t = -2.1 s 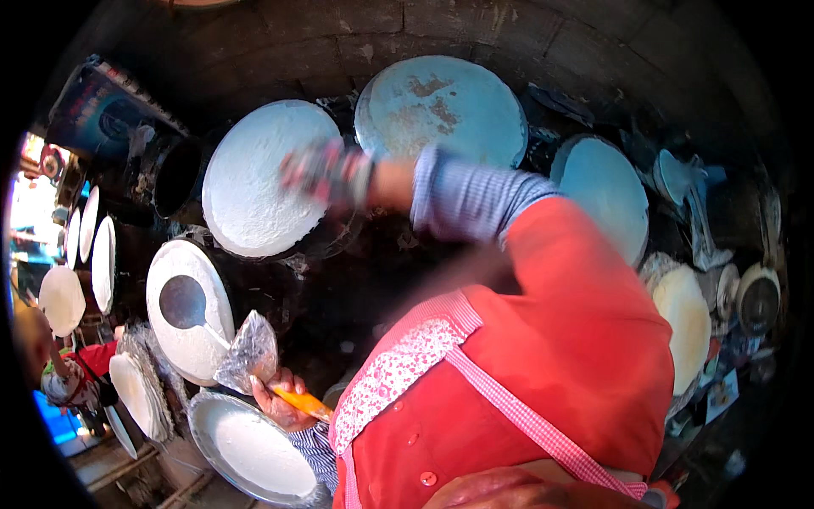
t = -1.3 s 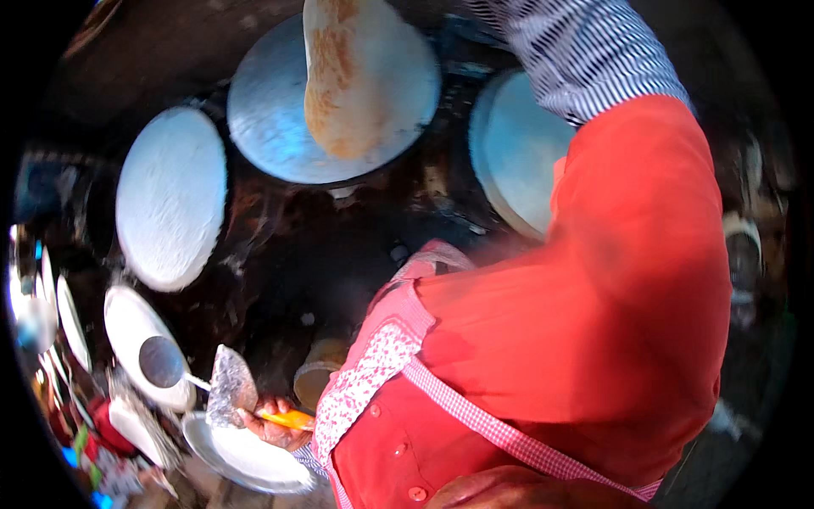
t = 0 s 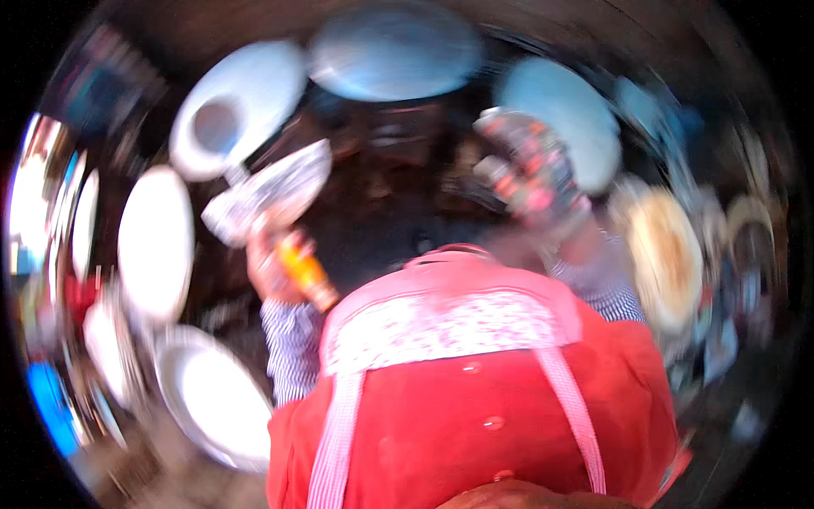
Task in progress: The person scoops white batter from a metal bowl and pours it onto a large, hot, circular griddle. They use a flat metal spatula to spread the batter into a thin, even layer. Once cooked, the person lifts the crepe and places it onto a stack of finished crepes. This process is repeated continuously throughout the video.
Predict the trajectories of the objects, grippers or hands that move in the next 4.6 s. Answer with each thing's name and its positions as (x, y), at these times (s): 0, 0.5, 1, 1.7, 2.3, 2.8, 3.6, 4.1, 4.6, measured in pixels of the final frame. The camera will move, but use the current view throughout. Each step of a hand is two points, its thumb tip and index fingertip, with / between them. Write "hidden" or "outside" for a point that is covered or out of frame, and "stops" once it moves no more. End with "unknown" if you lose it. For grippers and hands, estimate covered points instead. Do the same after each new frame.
metal ladle with orange handle: (248, 193) (283, 306) (281, 357) (286, 356) (194, 455) (255, 413) (187, 324) (266, 119) (299, 95)
flat batter-coated spatula: (270, 193) (281, 235) (258, 247) (240, 328) (101, 432) (145, 342) (263, 174) (388, 136) (380, 130)
left hand: (258, 223)/(270, 213) (307, 317)/(318, 302) (298, 362)/(305, 364) (289, 366)/(296, 354) (225, 441)/(223, 429) (274, 428)/(274, 411) (206, 362)/(215, 346) (259, 131)/(271, 146) (277, 120)/(275, 112)
right hand: (496, 167)/(488, 125) (323, 223)/(304, 216) (277, 224)/(264, 224) (212, 325)/(212, 322) (82, 382)/(77, 388) (161, 310)/(151, 306) (275, 163)/(267, 167) (405, 150)/(405, 141) (384, 142)/(397, 132)

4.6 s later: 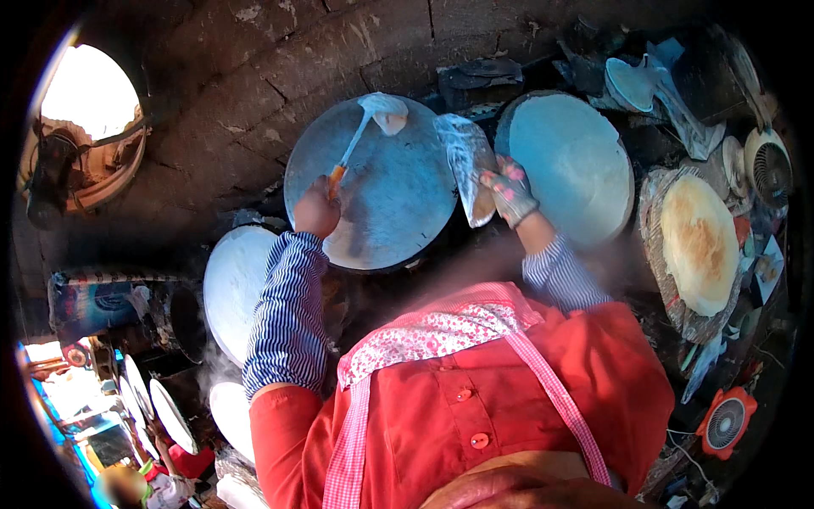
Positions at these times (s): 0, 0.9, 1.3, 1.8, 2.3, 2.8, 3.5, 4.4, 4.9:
metal ladle with orange handle: (350, 153) (318, 170) (299, 177) (245, 249) (212, 316) (219, 346) (248, 408) (302, 406) (308, 397)
flat batter-coated spatula: (467, 163) (396, 106) (388, 104) (331, 149) (328, 154) (343, 108) (303, 165) (318, 218) (355, 248)
left hand: (337, 193)/(328, 182) (328, 217)/(316, 201) (319, 225)/(307, 212) (282, 286)/(273, 273) (246, 340)/(245, 324) (260, 361)/(251, 350) (285, 404)/(272, 398) (357, 400)/(330, 402) (363, 389)/(337, 391)
right hand: (479, 176)/(484, 158) (408, 116)/(416, 105) (399, 108)/(409, 100) (353, 147)/(351, 137) (347, 159)/(346, 148) (351, 115)/(356, 108) (316, 165)/(318, 158) (331, 197)/(325, 198) (356, 217)/(350, 221)

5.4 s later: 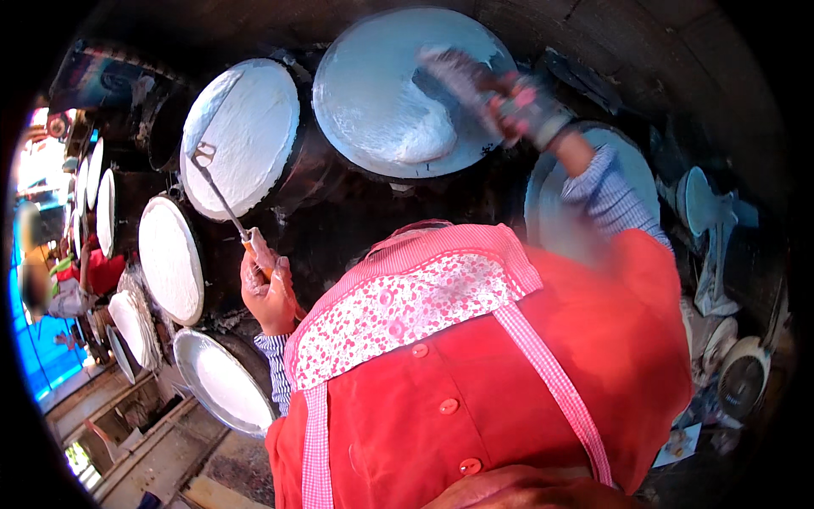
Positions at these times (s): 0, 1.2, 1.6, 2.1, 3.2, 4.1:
metal ladle with orange handle: (237, 223) (283, 166) (292, 192) (256, 224) (234, 157) (239, 145)
flat batter-coated spatula: (460, 87) (462, 87) (461, 72) (412, 33) (417, 70) (418, 32)
left hand: (282, 260)/(260, 239) (325, 218)/(311, 189) (330, 242)/(324, 222) (297, 262)/(290, 242) (248, 201)/(252, 186) (248, 190)/(253, 174)
right hand: (480, 105)/(470, 94) (485, 99)/(487, 75) (490, 78)/(483, 63) (448, 31)/(444, 17) (435, 86)/(443, 66) (428, 45)/(433, 34)

